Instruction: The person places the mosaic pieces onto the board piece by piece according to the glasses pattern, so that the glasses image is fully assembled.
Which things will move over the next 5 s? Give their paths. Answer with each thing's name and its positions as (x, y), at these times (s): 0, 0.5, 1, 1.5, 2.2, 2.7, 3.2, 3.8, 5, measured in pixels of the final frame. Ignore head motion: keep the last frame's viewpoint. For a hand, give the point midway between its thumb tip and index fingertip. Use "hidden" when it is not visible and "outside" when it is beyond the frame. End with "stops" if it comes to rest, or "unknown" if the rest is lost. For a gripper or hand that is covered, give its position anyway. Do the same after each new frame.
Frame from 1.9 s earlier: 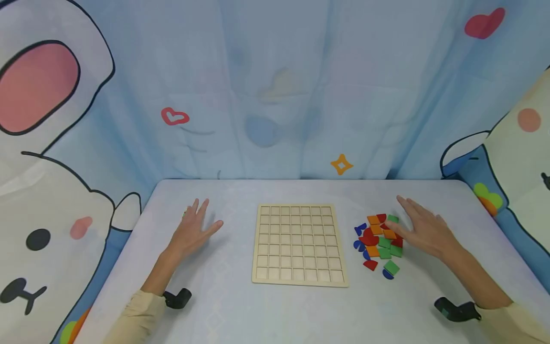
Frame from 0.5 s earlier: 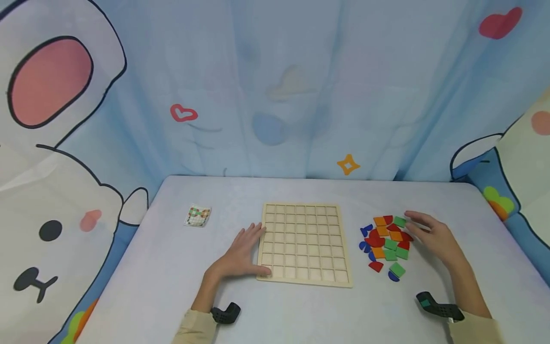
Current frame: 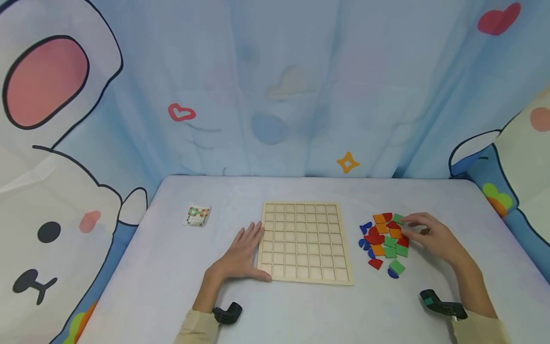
orange square tile: (395, 233) (395, 233) (393, 234) (393, 233) (392, 232) (392, 233) (392, 234) (391, 234) (336, 219)
right hand: (410, 226) (408, 236) (408, 237) (407, 237) (406, 238) (407, 241) (406, 241) (405, 241) (352, 221)

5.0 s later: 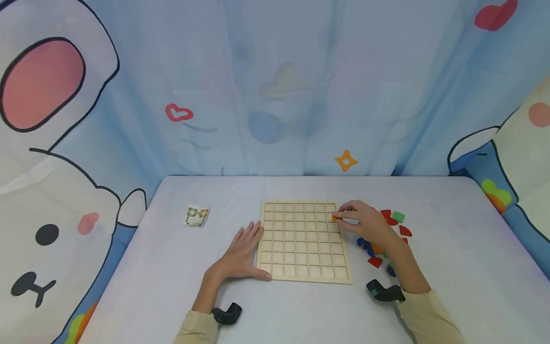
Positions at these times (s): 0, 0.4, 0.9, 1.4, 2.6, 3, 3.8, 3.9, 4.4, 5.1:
orange square tile: (335, 218) (315, 218) (310, 223) stops
right hand: (351, 219) (330, 220) (325, 226) (323, 228) (394, 209) (394, 211) (394, 214) stops

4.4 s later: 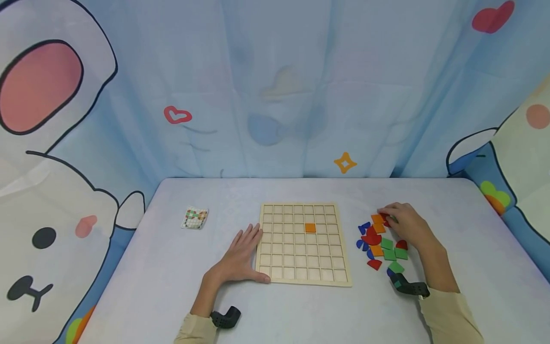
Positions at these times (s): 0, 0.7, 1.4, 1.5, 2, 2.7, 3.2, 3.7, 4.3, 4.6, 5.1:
red quarter-circle tile: (384, 216) (388, 215) (360, 208) (349, 208) (307, 216) (309, 219) stops
right hand: (393, 215) (397, 216) (370, 206) (360, 207) (320, 213) (322, 217) (325, 218) (336, 216) (392, 216) (389, 218) (388, 220)

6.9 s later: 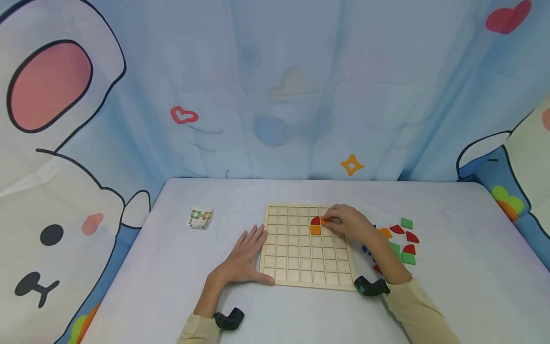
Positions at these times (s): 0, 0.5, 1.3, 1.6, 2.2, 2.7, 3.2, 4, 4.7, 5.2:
right hand: (337, 221) (337, 221) (357, 218) (394, 221) (424, 222) (406, 229) (404, 232) stops

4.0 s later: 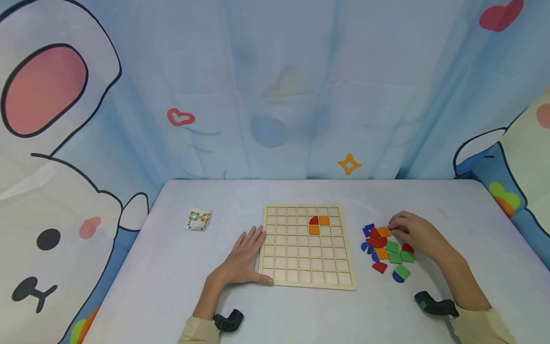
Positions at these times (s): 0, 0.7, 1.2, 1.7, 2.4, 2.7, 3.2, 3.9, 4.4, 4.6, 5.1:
red quarter-circle tile: (394, 226) (394, 226) (393, 224) (393, 225) (347, 217) (335, 219) stops
right hand: (400, 231) (403, 230) (402, 231) (402, 230) (358, 219) (348, 221) (345, 223) (352, 221) (391, 232) (396, 238) (399, 235)

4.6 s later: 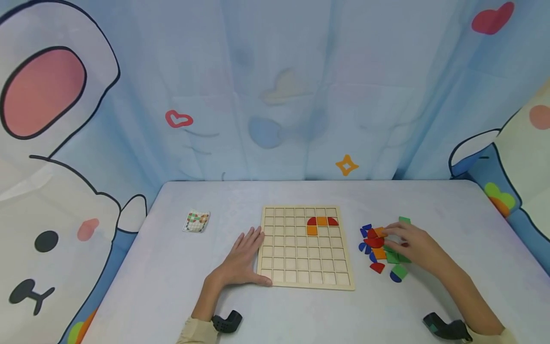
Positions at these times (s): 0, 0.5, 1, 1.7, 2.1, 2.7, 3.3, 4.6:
orange square tile: (380, 232) (380, 232) (380, 232) (379, 231) (381, 227) (351, 229) (338, 232) (333, 231)
right hand: (393, 238) (396, 235) (394, 232) (390, 233) (391, 228) (364, 232) (351, 232) (346, 233)

